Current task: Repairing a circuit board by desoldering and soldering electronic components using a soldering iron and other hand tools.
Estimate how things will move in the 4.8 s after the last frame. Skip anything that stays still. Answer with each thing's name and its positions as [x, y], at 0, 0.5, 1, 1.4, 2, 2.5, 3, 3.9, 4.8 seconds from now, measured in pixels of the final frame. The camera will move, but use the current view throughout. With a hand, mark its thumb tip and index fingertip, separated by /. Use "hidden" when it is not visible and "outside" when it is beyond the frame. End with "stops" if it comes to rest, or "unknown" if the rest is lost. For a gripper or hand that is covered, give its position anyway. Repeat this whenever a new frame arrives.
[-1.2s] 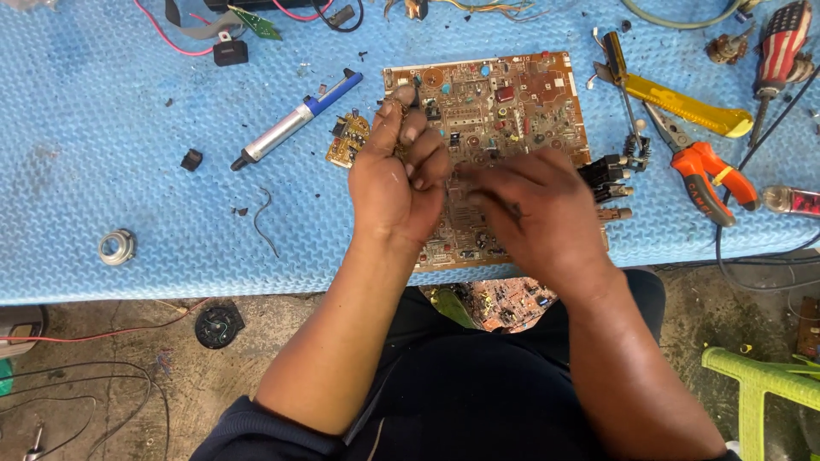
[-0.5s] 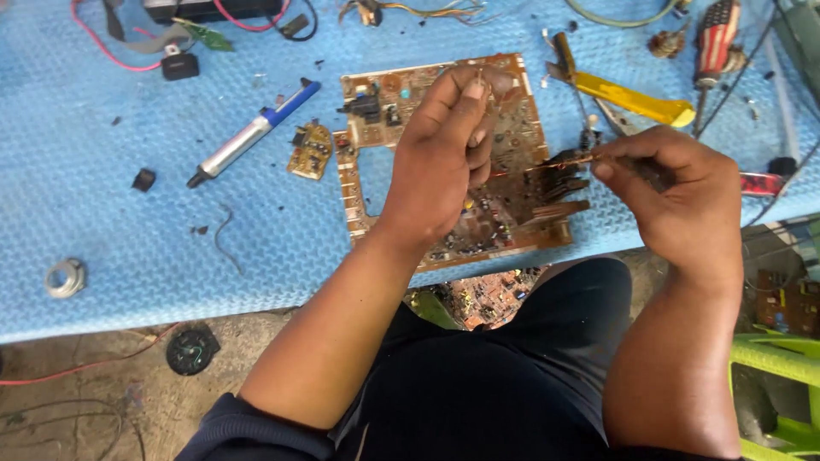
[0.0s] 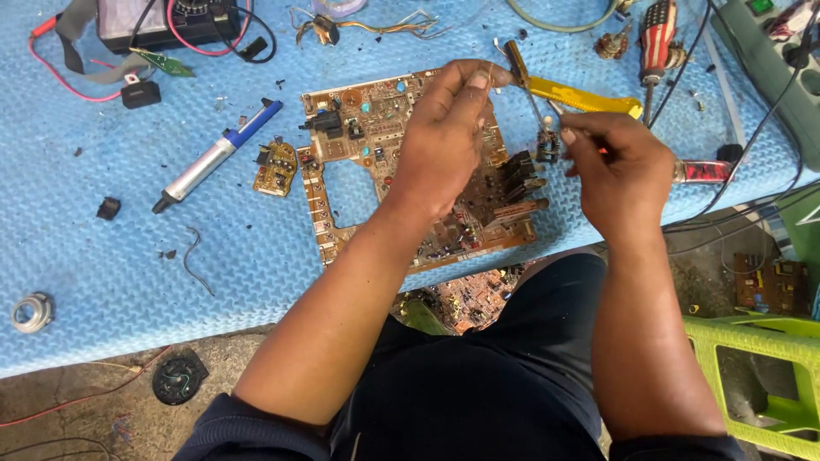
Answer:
thin copper wire bundle: [532, 102] [467, 141] [405, 163] [431, 152] [427, 170] [442, 160] [405, 158] [439, 174] [441, 168]
left hand: [479, 76]/[507, 78] [470, 162]/[456, 168] [391, 139]/[422, 122] [421, 177]/[444, 136] [437, 181]/[430, 107] [435, 182]/[441, 144] [408, 170]/[425, 138] [417, 170]/[424, 132] [405, 198]/[424, 171]
right hand: [569, 130]/[570, 119] [476, 135]/[490, 125] [411, 187]/[409, 157] [433, 167]/[446, 156] [432, 174]/[425, 164] [464, 152]/[474, 143] [423, 188]/[418, 169] [440, 187]/[462, 180] [435, 202]/[438, 140]

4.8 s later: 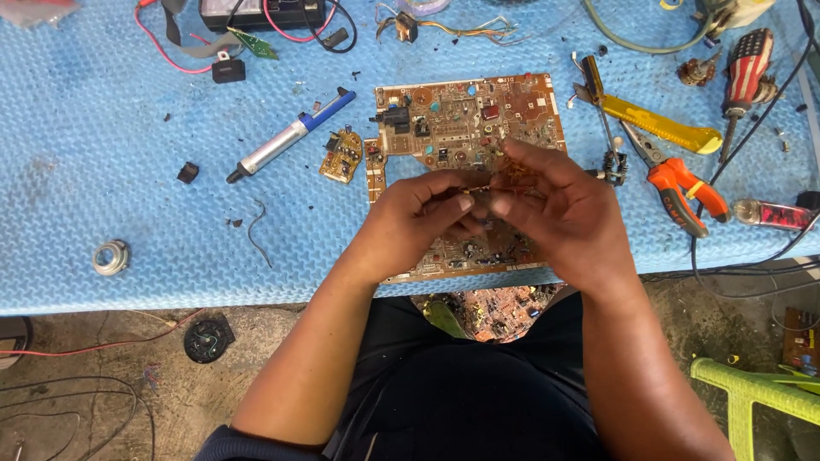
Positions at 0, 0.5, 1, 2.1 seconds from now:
thin copper wire bundle: [510, 177] [498, 195] [510, 185] [515, 197]
left hand: [470, 201]/[490, 178] [483, 228]/[485, 192] [467, 203]/[478, 191] [497, 211]/[506, 192]
right hand: [499, 209]/[510, 149] [505, 182]/[499, 172] [515, 186]/[503, 157] [504, 205]/[504, 184]

